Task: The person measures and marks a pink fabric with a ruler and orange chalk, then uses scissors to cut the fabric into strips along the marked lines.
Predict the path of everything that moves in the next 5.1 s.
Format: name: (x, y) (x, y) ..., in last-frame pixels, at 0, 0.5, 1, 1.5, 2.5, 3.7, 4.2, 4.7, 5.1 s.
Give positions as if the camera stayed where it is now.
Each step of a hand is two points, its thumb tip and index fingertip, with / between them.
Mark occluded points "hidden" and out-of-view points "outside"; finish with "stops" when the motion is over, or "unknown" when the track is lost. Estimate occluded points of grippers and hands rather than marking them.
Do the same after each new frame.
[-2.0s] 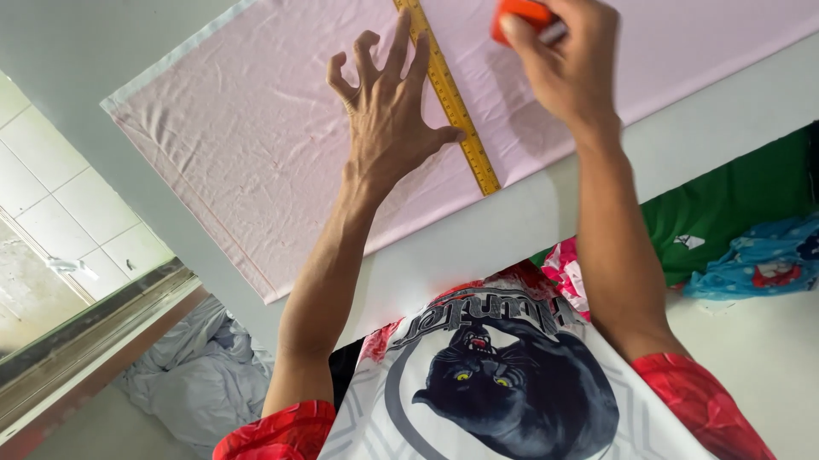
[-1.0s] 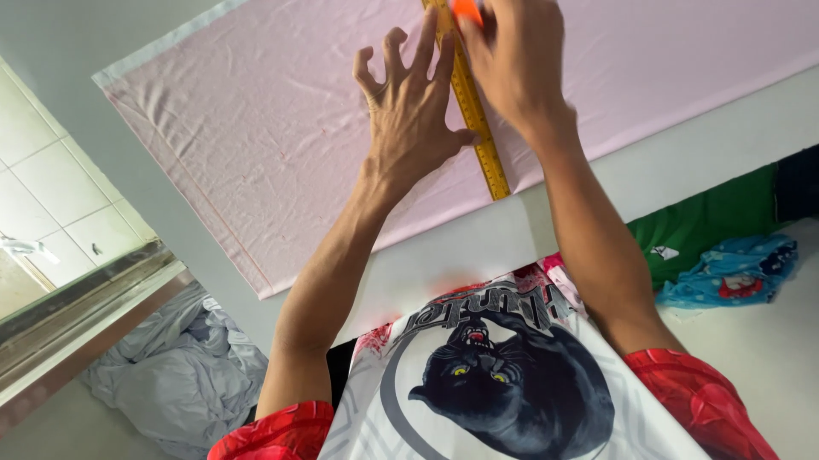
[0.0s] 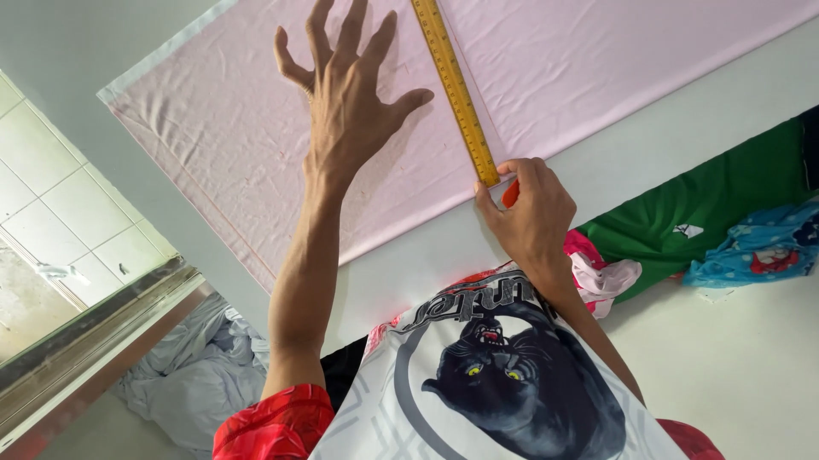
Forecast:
yellow ruler: (453, 82) (409, 100) (410, 99) (413, 100) (415, 104) (403, 97) (404, 96) (409, 104) (409, 114)
orange tailor's chalk: (511, 193) (483, 209) (487, 211) (487, 211) (485, 213) hidden hidden hidden (523, 228)
left hand: (438, 97)/(393, 27) (419, 120)/(388, 60) (423, 115)/(385, 54) (423, 113)/(386, 50) (444, 139)/(389, 50) (427, 148)/(381, 54) (424, 146)/(380, 50) (423, 144)/(381, 49) (430, 156)/(379, 56)
right hand: (480, 184)/(503, 173) (455, 198)/(474, 187) stops

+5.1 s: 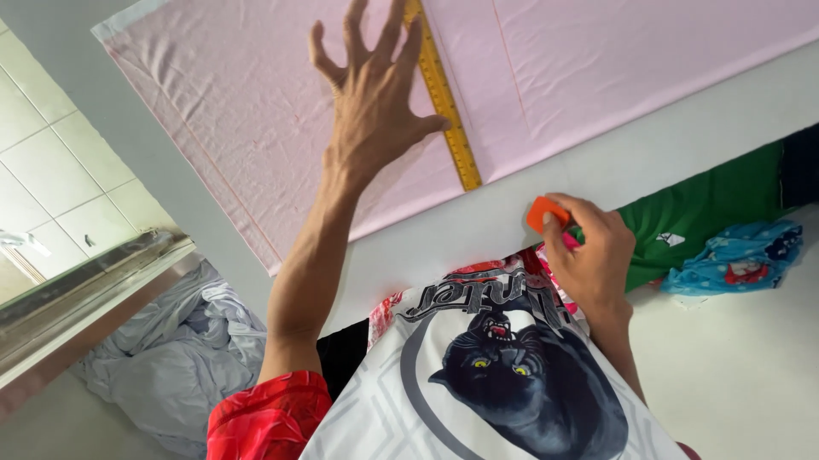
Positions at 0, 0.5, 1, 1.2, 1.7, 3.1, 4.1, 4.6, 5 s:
yellow ruler: (439, 87) (384, 97) (393, 105) (394, 108) (394, 108) (393, 104) (392, 105) (384, 95) (387, 102)
orange tailor's chalk: (546, 215) (487, 207) (449, 237) (449, 237) (445, 239) (445, 238) (462, 205) (474, 222) (483, 235)
left hand: (454, 135)/(417, 20) (410, 148)/(362, 43) (412, 151)/(373, 50) (415, 151)/(373, 51) (416, 153)/(374, 52) (412, 150)/(370, 51) (410, 150)/(369, 51) (406, 154)/(364, 50) (406, 155)/(363, 55)
right hand: (548, 216)/(546, 200) (490, 210)/(486, 189) (465, 235)/(435, 201) (464, 233)/(436, 199) (459, 237)/(434, 200) (458, 234)/(435, 200) (462, 206)/(453, 179) unknown

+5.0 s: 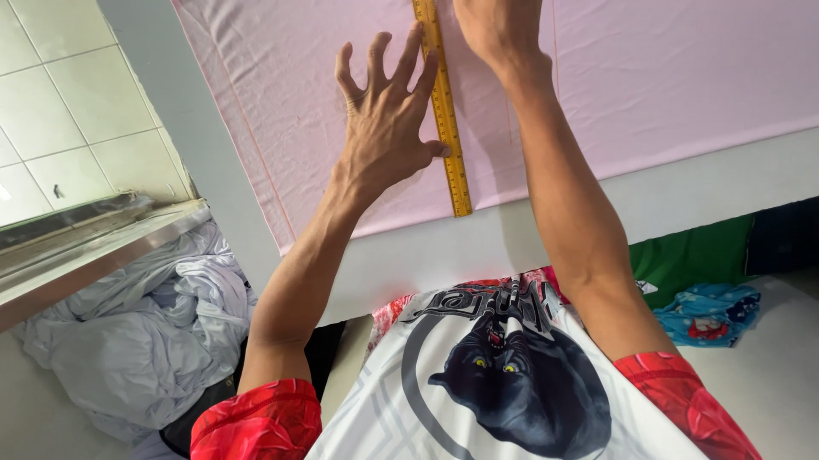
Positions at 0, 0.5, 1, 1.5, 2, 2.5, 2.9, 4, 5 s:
yellow ruler: (443, 105) (441, 117) (390, 128) (392, 124) (393, 122) (393, 123) (393, 123) (383, 94) (390, 102)
orange tailor's chalk: (514, 248) (522, 266) (468, 265) (435, 264) (434, 264) (432, 265) (431, 266) (429, 108) outside
left hand: (447, 159)/(433, 55) (447, 161)/(430, 55) (399, 176)/(380, 77) (409, 171)/(381, 71) (408, 171)/(381, 71) (407, 171)/(381, 71) (405, 172)/(383, 71) (405, 154)/(375, 55) (402, 168)/(378, 72)

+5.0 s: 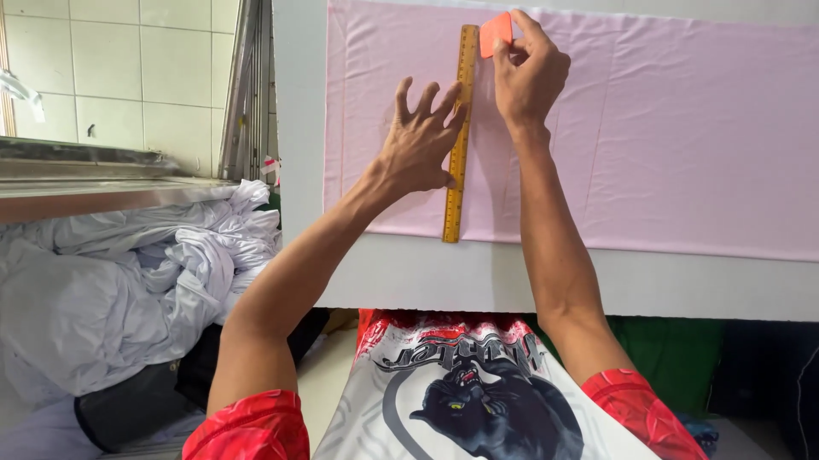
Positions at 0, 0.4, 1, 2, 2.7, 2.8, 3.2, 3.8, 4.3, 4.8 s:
yellow ruler: (461, 132) (461, 130) (446, 139) (420, 138) stops
orange tailor's chalk: (495, 34) (487, 37) (502, 287) (401, 267) stops
left hand: (450, 188)/(461, 106) (451, 185)/(461, 102) (442, 188)/(452, 102) (418, 184)/(424, 100) stops
right hand: (506, 43)/(510, 14) (501, 42)/(507, 61) (511, 292)/(506, 273) (411, 266)/(415, 229) stops

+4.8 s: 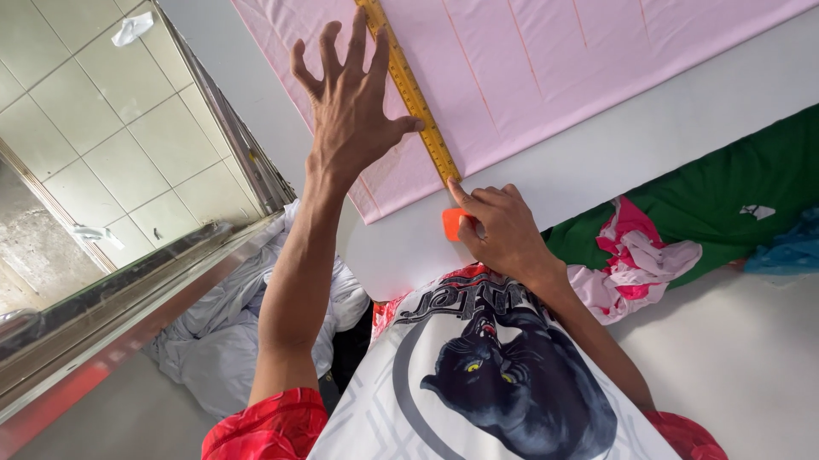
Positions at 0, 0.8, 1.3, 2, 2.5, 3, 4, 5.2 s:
yellow ruler: (406, 84) (398, 76) (402, 83) (340, 116) (361, 119) (360, 118) (360, 117) (354, 109)
orange tailor's chalk: (454, 225) outside (413, 95) (441, 223) (430, 237) (428, 238) (427, 238) (334, 14)
left hand: (431, 129)/(384, 35) (422, 131)/(377, 32) (419, 130)/(374, 39) (365, 161)/(319, 71) (383, 155)/(334, 68) (387, 155)/(335, 71) (383, 156)/(331, 71) (378, 154)/(326, 65)
right hand: (466, 218)/(449, 182) outside unknown

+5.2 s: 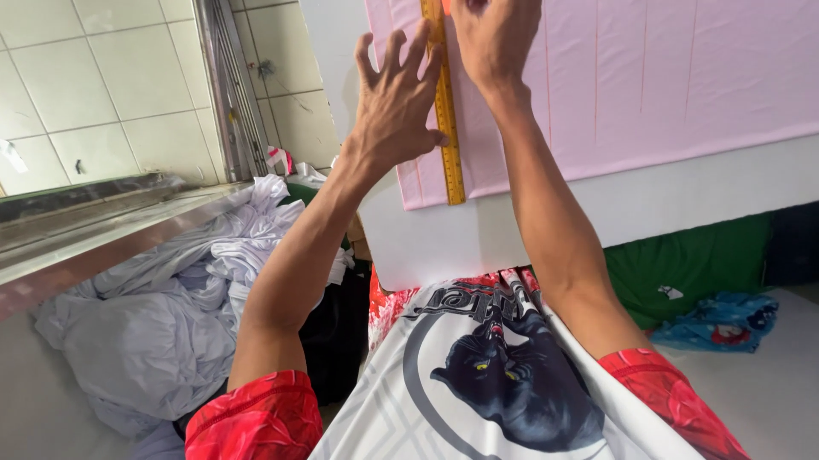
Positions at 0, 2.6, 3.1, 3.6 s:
orange tailor's chalk: (445, 6) outside hidden hidden
left hand: (444, 147)/(437, 47) (358, 227)/(358, 225) (387, 226)/(368, 232) (407, 170)/(386, 146)
right hand: (476, 6)/(492, 34) outside unknown

